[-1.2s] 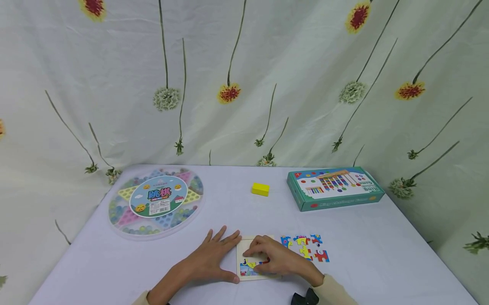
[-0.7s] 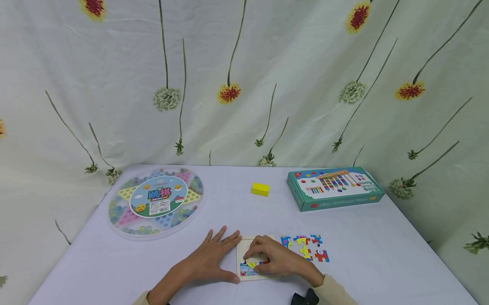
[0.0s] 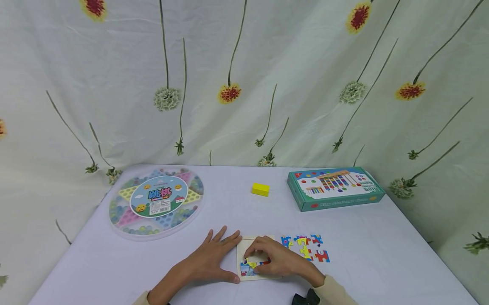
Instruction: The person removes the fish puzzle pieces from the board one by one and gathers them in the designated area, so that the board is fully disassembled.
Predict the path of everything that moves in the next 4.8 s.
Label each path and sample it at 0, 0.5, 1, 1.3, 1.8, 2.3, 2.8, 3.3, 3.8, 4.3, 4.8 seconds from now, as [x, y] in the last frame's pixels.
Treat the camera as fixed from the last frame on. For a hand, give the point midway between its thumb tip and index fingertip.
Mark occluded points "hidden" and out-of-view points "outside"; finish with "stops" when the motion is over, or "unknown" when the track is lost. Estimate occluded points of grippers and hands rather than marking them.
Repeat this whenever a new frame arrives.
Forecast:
blue and yellow corner puzzle piece: [247, 269] [246, 269] [246, 268] [246, 268] [247, 268] [250, 267] [255, 266] [261, 265] [273, 265] [283, 268] [291, 269]
right hand: [239, 263] [238, 263] [238, 262] [238, 261] [238, 262] [241, 259] [247, 259] [253, 258] [265, 260] [274, 262] [282, 263]

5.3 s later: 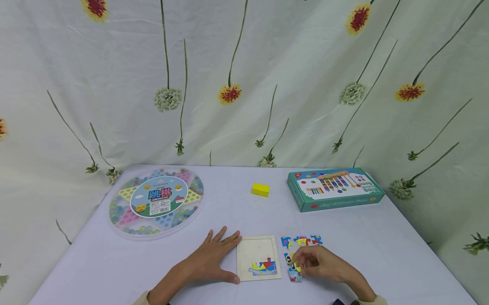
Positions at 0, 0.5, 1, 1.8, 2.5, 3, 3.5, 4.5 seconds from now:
right hand: [287, 268] [286, 270] [287, 272] [288, 271] [278, 260] [259, 258] [250, 263] [254, 267]

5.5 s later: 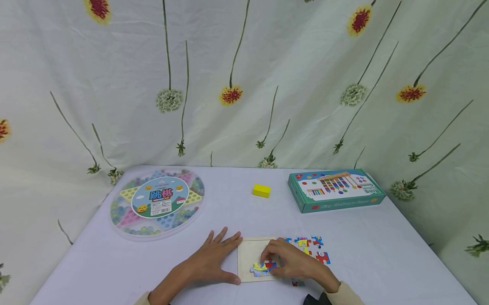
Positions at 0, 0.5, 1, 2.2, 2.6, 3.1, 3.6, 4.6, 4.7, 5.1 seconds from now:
yellow and blue edge puzzle piece: [260, 269] [260, 269] [259, 269] [258, 269] [258, 269] [257, 267] [261, 264] [294, 266] [296, 267] [304, 270]
right hand: [256, 267] [254, 266] [254, 267] [252, 267] [252, 267] [252, 264] [257, 260] [288, 264] [292, 264] [300, 266]

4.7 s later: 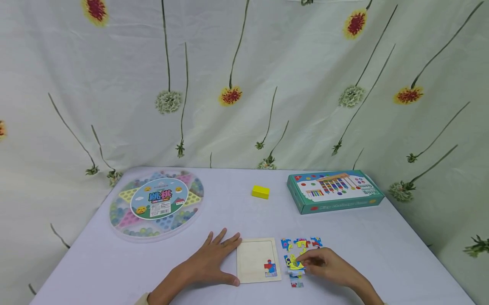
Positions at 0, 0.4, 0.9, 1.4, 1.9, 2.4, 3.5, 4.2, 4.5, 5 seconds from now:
yellow and blue edge puzzle piece: [296, 268] [304, 271] [311, 274] [313, 277] [313, 277] [313, 277] [312, 278] hidden hidden hidden
right hand: [291, 265] [299, 267] [306, 271] [307, 274] [308, 274] [308, 274] [305, 271] [266, 259] [257, 261] [258, 264]

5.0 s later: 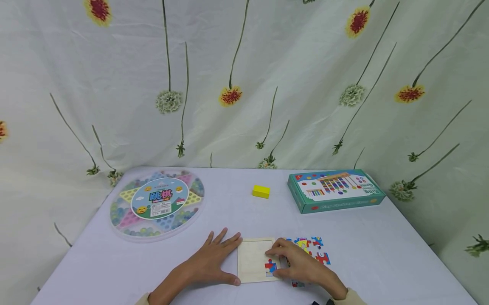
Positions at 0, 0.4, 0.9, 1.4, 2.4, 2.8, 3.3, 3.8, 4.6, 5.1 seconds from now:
red and blue corner puzzle piece: [270, 269] [271, 268] [271, 268] [270, 267] [269, 267] [270, 266] [277, 264] [288, 263] [311, 267] [321, 270]
right hand: [258, 263] [259, 268] [260, 266] [259, 265] [258, 266] [259, 265] [266, 263] [279, 262] [300, 264] [310, 266]

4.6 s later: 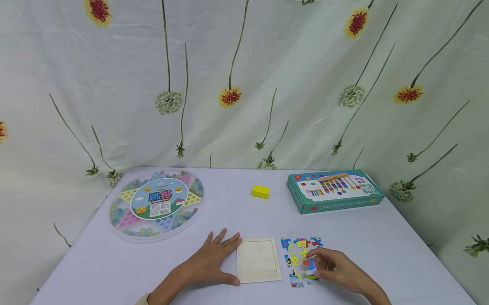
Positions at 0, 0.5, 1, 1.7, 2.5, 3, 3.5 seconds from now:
red and blue corner puzzle piece: [310, 267] [321, 270] [328, 275] stops
right hand: [299, 265] [309, 266] [317, 272] [320, 275] stops

